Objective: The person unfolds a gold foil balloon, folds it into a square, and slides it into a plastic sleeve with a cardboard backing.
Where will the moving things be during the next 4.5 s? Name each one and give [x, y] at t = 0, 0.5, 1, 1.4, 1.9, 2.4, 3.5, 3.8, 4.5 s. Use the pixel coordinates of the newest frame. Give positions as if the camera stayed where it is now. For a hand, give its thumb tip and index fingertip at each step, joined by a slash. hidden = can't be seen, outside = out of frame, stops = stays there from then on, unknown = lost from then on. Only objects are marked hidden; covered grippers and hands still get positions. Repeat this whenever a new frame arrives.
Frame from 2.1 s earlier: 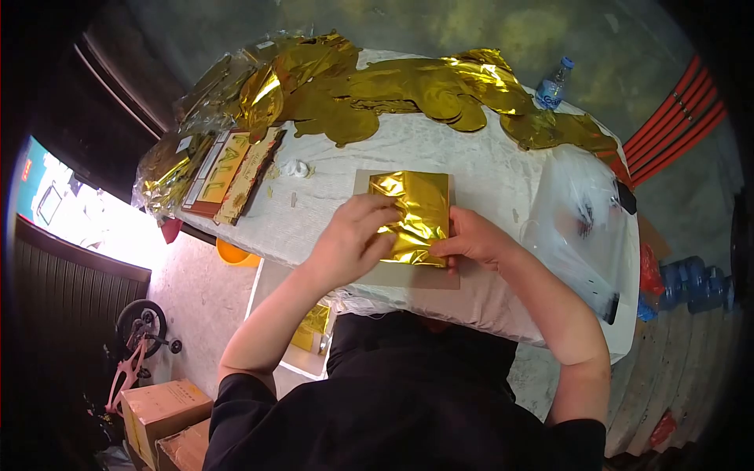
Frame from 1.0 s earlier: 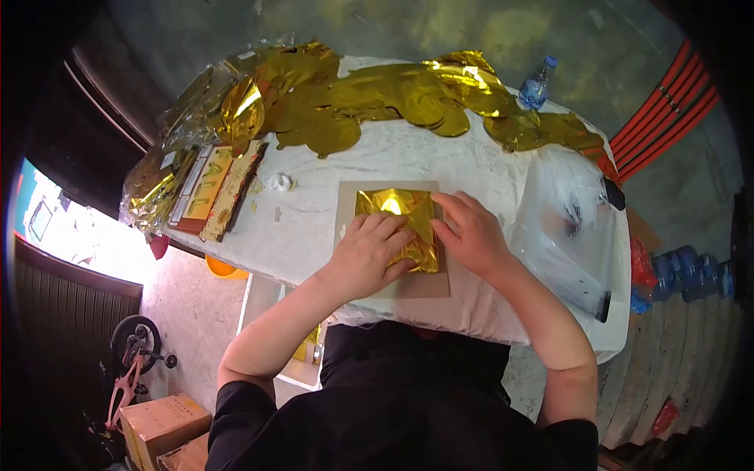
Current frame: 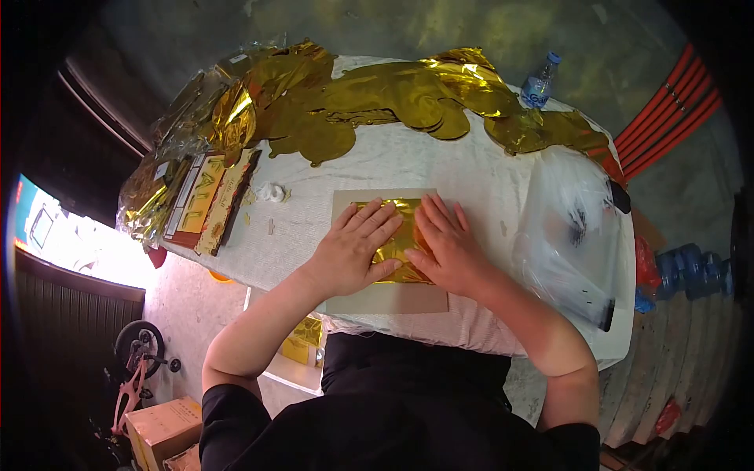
left hand: [395, 262]/[398, 216] [345, 264]/[354, 206] [348, 248]/[349, 225] [390, 201]/[394, 196] [396, 196]/[396, 197] [396, 195]/[393, 190] [398, 197]/[397, 197] [398, 196]/[395, 192] [376, 250]/[378, 216]
right hand: [410, 253]/[421, 206] [400, 257]/[408, 208] stops

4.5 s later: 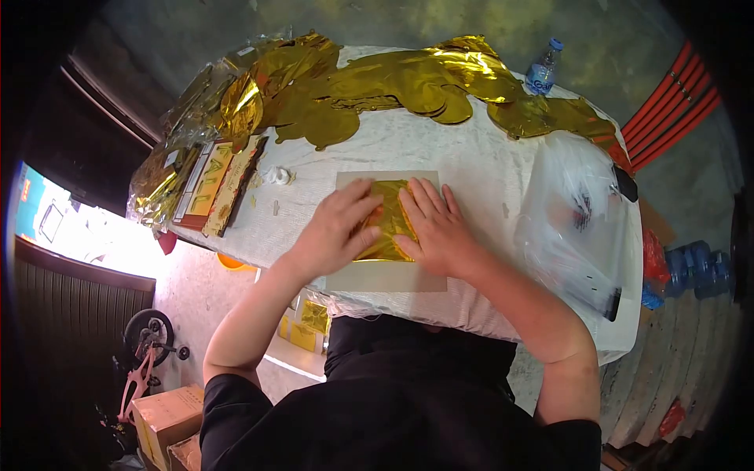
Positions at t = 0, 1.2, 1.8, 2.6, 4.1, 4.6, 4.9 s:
folded gold foil balloon: [390, 220] [431, 230] [429, 258] [433, 254] [430, 233] stops
cardboard backing card: [388, 233] [388, 233] [388, 233] [388, 233] [432, 239] stops
clear plastic sleeve with printed warning: hidden hidden hidden [584, 226] [310, 204] [312, 215] [313, 210]
left hand: [376, 229]/[378, 196] [427, 255]/[434, 202] [486, 215]/[498, 200] [530, 206]/[532, 199] [340, 254]/[334, 233] [376, 294]/[376, 266] [384, 239]/[380, 224]
right hand: [399, 238]/[408, 191] [438, 236]/[448, 195] stops

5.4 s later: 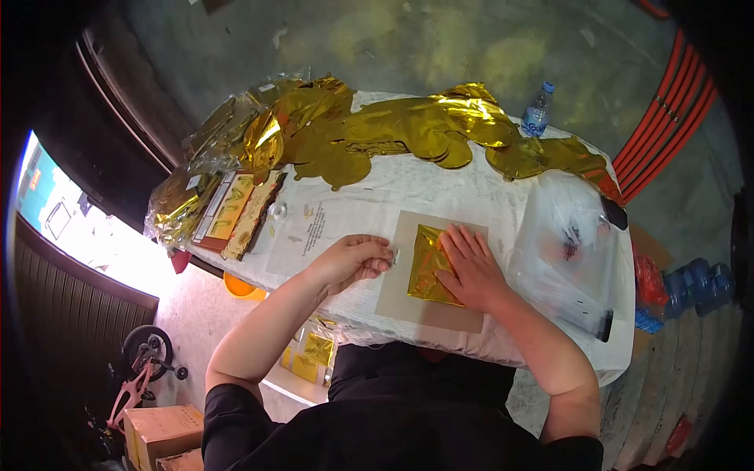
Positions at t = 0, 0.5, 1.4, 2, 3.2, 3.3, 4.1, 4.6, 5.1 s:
folded gold foil balloon: [435, 264] [436, 263] [411, 247] stops
cardboard backing card: [435, 271] [437, 269] [411, 255] stops
left hand: [384, 250]/[390, 245] [403, 247]/[396, 258] [364, 241]/[363, 224] [363, 231]/[368, 222] [374, 236]/[373, 231] [373, 238]/[374, 231] [367, 261]/[361, 249] [358, 278]/[352, 267] [353, 287]/[349, 274]
right hand: [440, 273]/[446, 233] [440, 272]/[445, 232] [418, 255]/[423, 218] [417, 256]/[423, 219] unknown

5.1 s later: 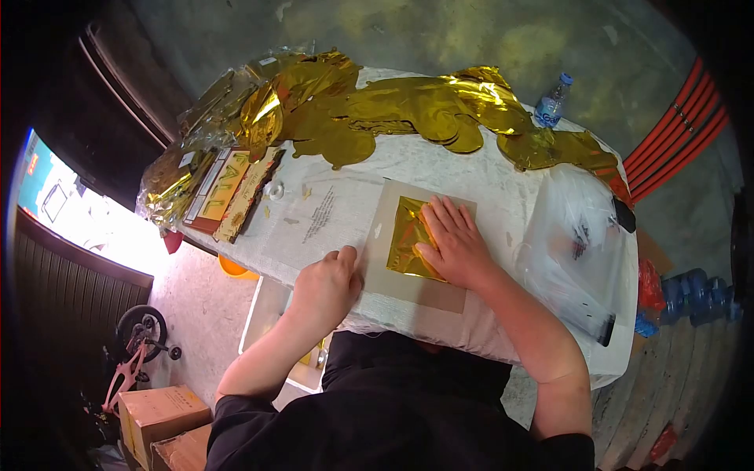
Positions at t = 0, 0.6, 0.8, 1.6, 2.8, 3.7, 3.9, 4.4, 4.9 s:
folded gold foil balloon: [415, 238] [416, 237] [417, 237] [417, 237] [429, 240] [429, 240] [428, 241] [435, 240] [439, 244]
clear plastic sleeve with printed warning: [325, 226] [329, 231] [329, 231] [341, 229] [345, 232] [352, 231] [353, 231] [371, 236] [385, 239]
left hand: [352, 276]/[348, 262] [377, 256]/[370, 249] [383, 234]/[372, 230] [392, 243]/[405, 227] [403, 245]/[403, 230] unknown
right hand: [421, 246]/[429, 207] [422, 245]/[428, 206] [422, 245]/[428, 205] [422, 247]/[432, 203] [448, 288]/[460, 215] [452, 289]/[462, 216] stops

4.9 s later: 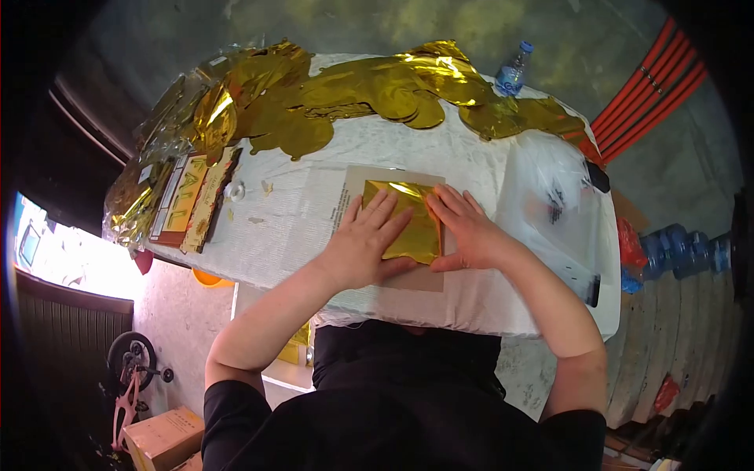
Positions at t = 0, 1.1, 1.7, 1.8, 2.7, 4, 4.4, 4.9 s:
folded gold foil balloon: [410, 224] [409, 223] [373, 216] stops
cardboard backing card: [392, 228] [387, 228] [364, 223] [362, 224] [364, 216] [371, 213] stops
clear plastic sleeve with printed warning: [353, 225] [357, 225] [355, 222] [353, 223] [364, 219] [370, 214] stops
left hand: [409, 261]/[409, 210] [414, 255]/[410, 205] [420, 262]/[410, 200] [418, 263]/[409, 203] [363, 289]/[367, 249] [391, 300]/[396, 278] outside unknown

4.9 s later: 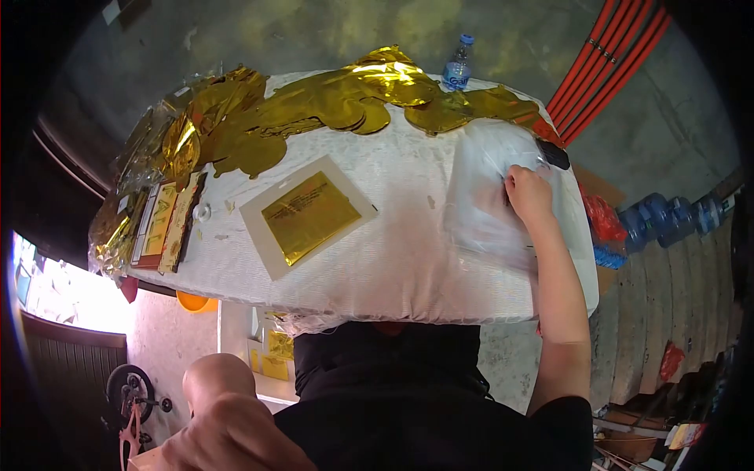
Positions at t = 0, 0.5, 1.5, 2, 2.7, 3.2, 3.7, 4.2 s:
right hand: [508, 181]/[513, 179] [459, 208]/[462, 208] [377, 228]/[383, 225] [375, 228]/[379, 220] [357, 244]/[355, 230] [357, 251]/[354, 230] [361, 250]/[352, 232] [323, 270]/[323, 262]

